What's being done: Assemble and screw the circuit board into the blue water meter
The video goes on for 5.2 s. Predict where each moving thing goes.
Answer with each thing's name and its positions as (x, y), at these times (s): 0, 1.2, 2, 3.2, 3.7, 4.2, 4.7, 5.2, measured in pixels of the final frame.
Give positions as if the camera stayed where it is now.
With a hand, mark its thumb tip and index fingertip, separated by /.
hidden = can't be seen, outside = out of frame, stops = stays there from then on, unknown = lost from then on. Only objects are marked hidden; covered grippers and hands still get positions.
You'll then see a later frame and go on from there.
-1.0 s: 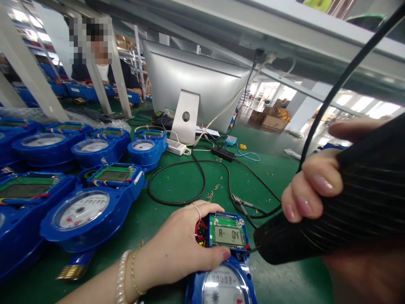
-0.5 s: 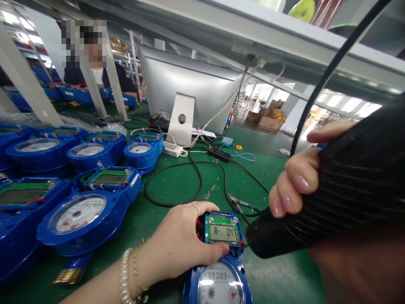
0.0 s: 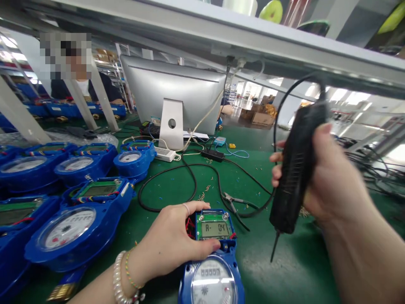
black electric screwdriver: (296, 169) (255, 217) stops
blue water meter with circuit board: (212, 258) (216, 250) (211, 257) (212, 257) (213, 259) (212, 255) (213, 251) (217, 244)
left hand: (217, 244)/(210, 209) (213, 235)/(204, 206) (214, 241)/(209, 208) (212, 239)/(208, 203) (215, 244)/(210, 206) (216, 241)/(209, 206) (216, 240)/(207, 206) (218, 241)/(202, 204)
right hand: (318, 132)/(272, 151) (243, 246)/(228, 247) (235, 249)/(238, 256) (233, 256)/(223, 251) (234, 265)/(237, 265) (228, 211)/(224, 213) (239, 220)/(236, 220) (237, 242)/(239, 241)

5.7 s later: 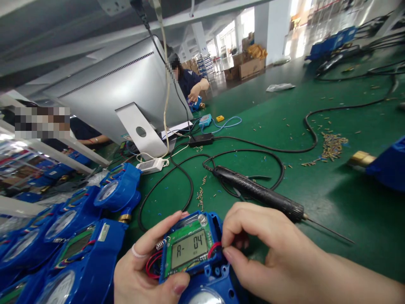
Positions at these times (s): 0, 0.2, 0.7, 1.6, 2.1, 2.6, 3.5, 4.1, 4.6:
blue water meter with circuit board: (197, 274) (196, 274) (196, 273) (195, 273) (195, 278) (193, 286) (195, 297) (196, 297) (199, 292)
left hand: (192, 270)/(175, 219) (194, 269)/(176, 219) (195, 267)/(175, 220) (195, 270)/(176, 218) (194, 269)/(176, 217) (195, 265)/(177, 219) (195, 269)/(177, 220) (195, 270)/(181, 215) (196, 273)/(184, 212)
right hand: (233, 247)/(230, 253) (232, 248)/(226, 251) (238, 257)/(232, 267) (240, 246)/(230, 247) unknown

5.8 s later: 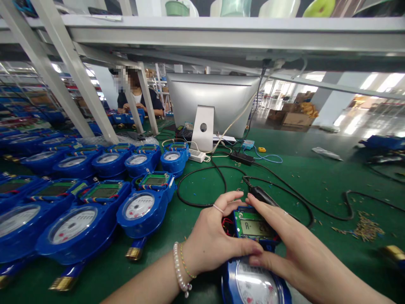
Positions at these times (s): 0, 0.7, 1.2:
left hand: (263, 256)/(243, 196) (244, 251)/(242, 187) (243, 253)/(234, 185)
right hand: (254, 245)/(250, 200) (252, 245)/(247, 202) (244, 240)/(241, 206)

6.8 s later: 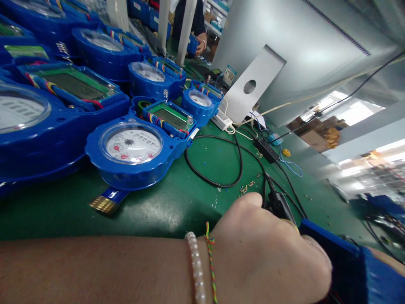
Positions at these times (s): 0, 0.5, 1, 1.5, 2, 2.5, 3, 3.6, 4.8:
blue water meter with circuit board: (351, 274) (325, 274) (310, 283) (289, 291) (278, 291) (280, 295) (274, 293) (280, 290) (278, 289)
left hand: (301, 257)/(293, 265) (278, 234)/(272, 253) (265, 230)/(274, 241) (288, 290)/(282, 262) (279, 246)/(268, 248) (310, 293)/(274, 245) (294, 257)/(278, 236) (269, 246)/(267, 242) (282, 248)/(292, 240)

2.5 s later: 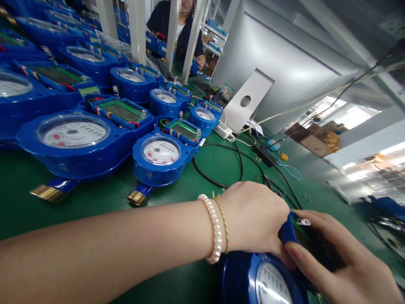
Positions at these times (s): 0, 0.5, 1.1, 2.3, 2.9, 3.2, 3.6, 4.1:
blue water meter with circuit board: (275, 263) (271, 265) (275, 261) (274, 258) (284, 271) (286, 273) (288, 272) (278, 263)
left hand: (297, 260)/(270, 228) (286, 236)/(273, 222) (266, 229)/(264, 226) (275, 227)/(282, 220) (286, 253)/(304, 228) (290, 254)/(292, 224) (291, 252)/(285, 221) (291, 253)/(267, 210)
right hand: (291, 240)/(297, 220) (285, 237)/(292, 216) (280, 241)/(290, 220) (275, 242)/(279, 218) (309, 251)/(290, 217) (338, 264)/(310, 232) (330, 281)/(308, 235) (316, 278)/(303, 235)

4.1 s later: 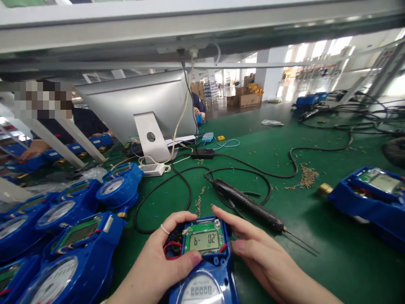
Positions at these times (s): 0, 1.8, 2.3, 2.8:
blue water meter with circuit board: (202, 266) (212, 254) (213, 261) (212, 256)
right hand: (235, 243)/(219, 213) (232, 253)/(213, 216) (228, 251)/(215, 214) (229, 254)/(216, 216)

